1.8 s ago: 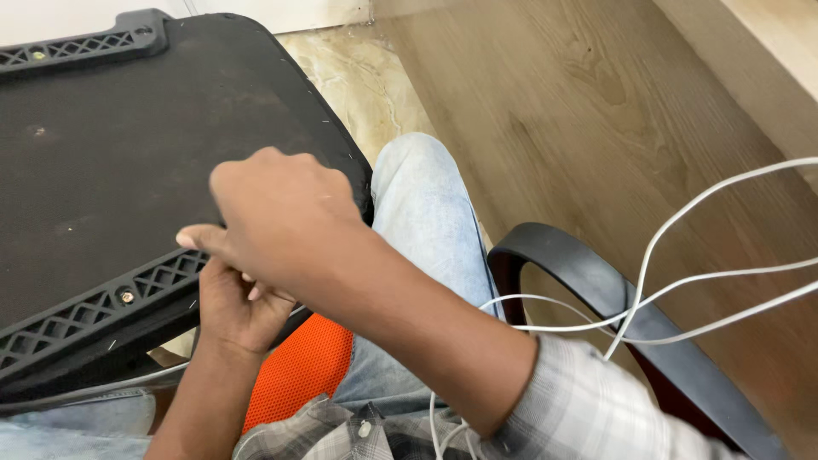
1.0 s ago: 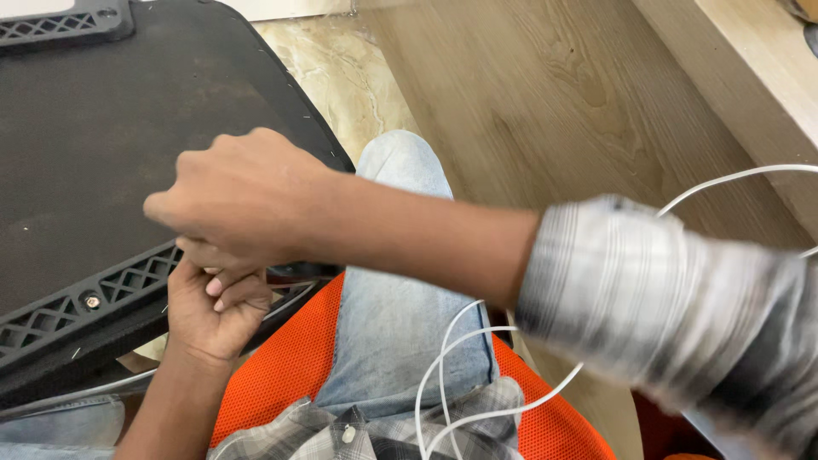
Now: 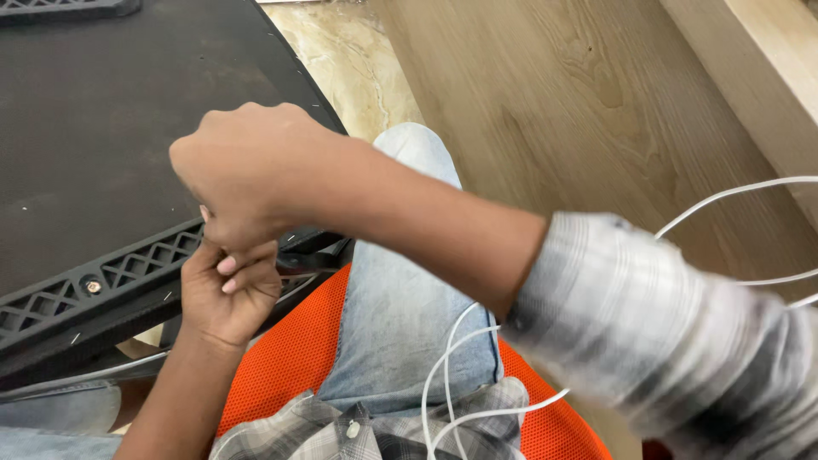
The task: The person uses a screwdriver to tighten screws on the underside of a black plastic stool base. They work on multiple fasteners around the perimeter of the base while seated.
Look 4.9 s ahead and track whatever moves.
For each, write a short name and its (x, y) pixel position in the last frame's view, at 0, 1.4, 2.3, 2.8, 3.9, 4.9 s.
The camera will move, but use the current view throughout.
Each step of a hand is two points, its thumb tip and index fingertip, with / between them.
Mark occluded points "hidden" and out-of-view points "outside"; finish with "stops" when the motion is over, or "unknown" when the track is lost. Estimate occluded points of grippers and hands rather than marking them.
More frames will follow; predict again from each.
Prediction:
left hand: (223, 220)/(228, 228) (223, 219)/(243, 238) (244, 235)/(239, 236) (232, 209)/(233, 234) (268, 203)/(265, 220) (249, 192)/(274, 230)
right hand: (231, 227)/(244, 208) (252, 245)/(261, 229) (233, 226)/(227, 222) (245, 231)/(257, 220) (278, 227)/(289, 211) (264, 215)/(299, 209)

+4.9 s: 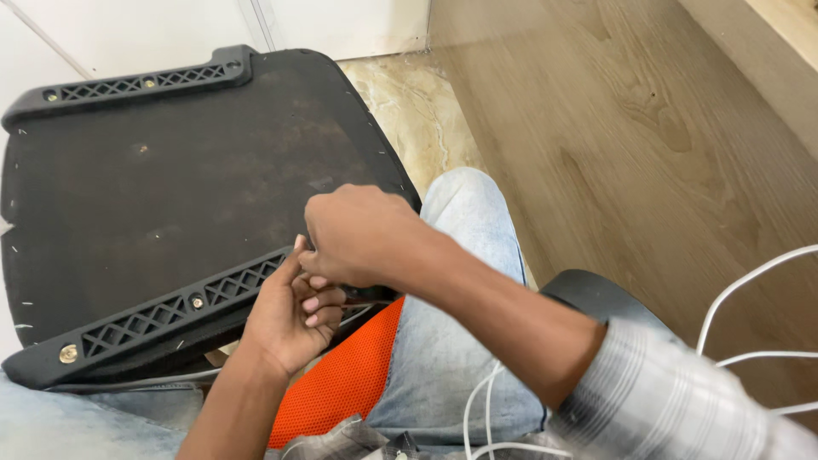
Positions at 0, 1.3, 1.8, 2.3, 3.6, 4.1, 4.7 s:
black and red screwdriver with a silver cap: hidden (304, 242) (309, 204) (329, 248) hidden hidden hidden
left hand: (297, 237)/(316, 271) (284, 249)/(311, 255) (285, 246)/(315, 244) (286, 252)/(307, 249) (286, 261)/(296, 272) (274, 268)/(300, 252) (266, 255)/(293, 246)
right hand: (310, 259)/(339, 254) (317, 254)/(313, 231) (291, 213)/(346, 212) (316, 265)/(314, 249) (292, 270)/(316, 254) (294, 267)/(287, 267) (263, 272)/(272, 262)

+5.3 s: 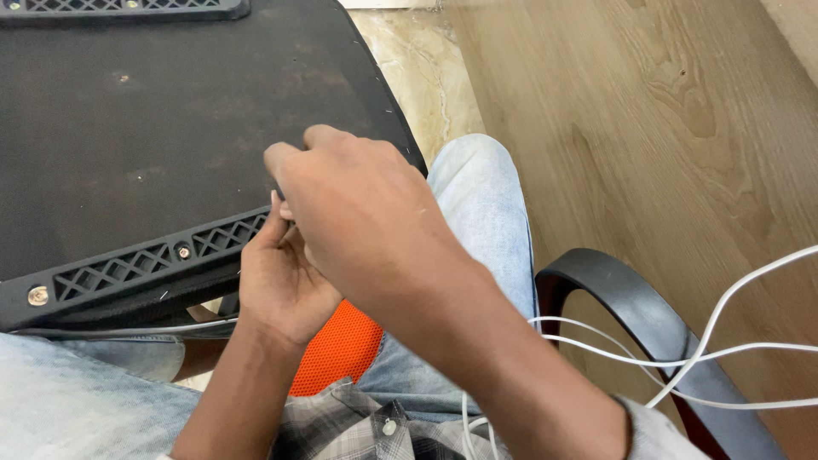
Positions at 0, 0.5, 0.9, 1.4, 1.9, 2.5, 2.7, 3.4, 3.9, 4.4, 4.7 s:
black and red screwdriver with a silver cap: (280, 197) (276, 198) (272, 198) (255, 210) (237, 222) (232, 210) (230, 206) (222, 189) (247, 185) (269, 182) (268, 183)
left hand: (279, 193)/(287, 200) (289, 194)/(329, 186) (278, 197)/(297, 206) (280, 213)/(292, 209) (272, 214)/(304, 189) (289, 227)/(282, 202) (275, 210)/(259, 202) (296, 226)/(227, 198) (294, 216)/(265, 209) (313, 205)/(286, 185) (304, 197)/(286, 191)
right hand: (294, 201)/(305, 193) (291, 206)/(303, 193) (267, 222)/(302, 200) (277, 224)/(270, 205) (285, 245)/(273, 215) (254, 219)/(240, 201) (236, 228)/(243, 201) (227, 251)/(209, 221) (266, 220)/(262, 196) (263, 196)/(258, 157) (263, 201)/(263, 167)

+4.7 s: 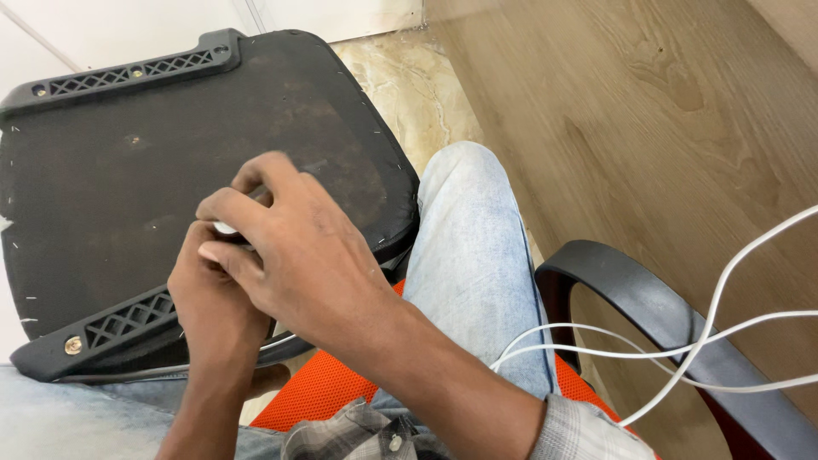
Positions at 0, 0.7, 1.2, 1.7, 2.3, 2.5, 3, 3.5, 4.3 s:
black and red screwdriver with a silver cap: (227, 231) (235, 213) (240, 201) (221, 221) (240, 230) (231, 221) (223, 236) (226, 229) (211, 224)
left hand: (270, 238)/(254, 235) (279, 233)/(266, 202) (266, 224)/(256, 202) (257, 236)/(244, 223) (265, 247)/(250, 224) (254, 244)/(243, 223) (258, 243)/(240, 225) (264, 247)/(246, 223) (255, 227)/(230, 215)
right hand: (216, 250)/(212, 220) (239, 216)/(223, 204) (229, 217)/(213, 184) (220, 238)/(207, 202) (215, 247)/(218, 208) (217, 239)/(211, 200) (204, 258)/(201, 219) (210, 248)/(203, 204) (201, 237)/(190, 201)

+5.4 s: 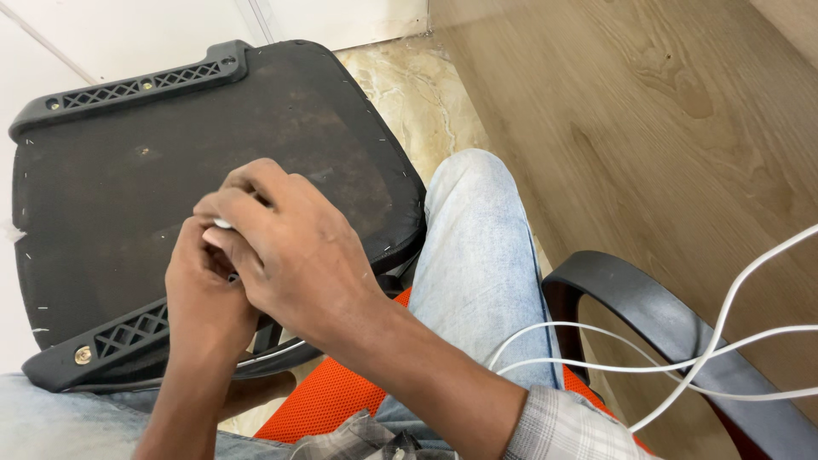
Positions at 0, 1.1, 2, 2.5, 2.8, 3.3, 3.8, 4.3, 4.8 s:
black and red screwdriver with a silver cap: (224, 225) hidden (218, 225) (228, 209) (232, 210) (238, 213) (247, 222) (248, 203) (241, 214)
left hand: (262, 230)/(241, 213) (268, 234)/(242, 221) (273, 240)/(249, 221) (255, 241)/(243, 215) (271, 237)/(242, 212) (258, 234)/(249, 219) (280, 239)/(262, 214) (264, 232)/(259, 194) (265, 236)/(255, 209)
right hand: (213, 235)/(206, 210) (221, 249)/(206, 222) (216, 242)/(193, 212) (234, 226)/(205, 186) (224, 244)/(187, 202) (242, 226)/(225, 190) (224, 236)/(226, 195) (240, 219)/(222, 171) (229, 233)/(226, 189)

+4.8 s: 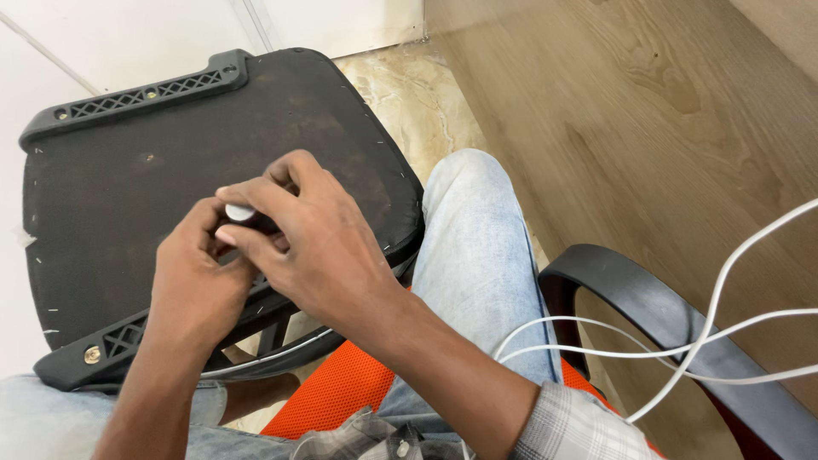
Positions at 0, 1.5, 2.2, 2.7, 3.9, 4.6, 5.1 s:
black and red screwdriver with a silver cap: (244, 217) (251, 201) (231, 202) (217, 203) (259, 199) hidden hidden
left hand: (268, 238)/(258, 213) (275, 230)/(285, 202) (275, 241)/(265, 218) (276, 242)/(255, 227) (304, 274)/(300, 268) (293, 276)/(294, 272) (302, 265)/(299, 256)
right hand: (233, 235)/(229, 193) (246, 219)/(242, 187) (232, 225)/(222, 192) (223, 236)/(195, 211) (270, 239)/(260, 226) (277, 269)/(249, 235) (272, 281)/(243, 255)

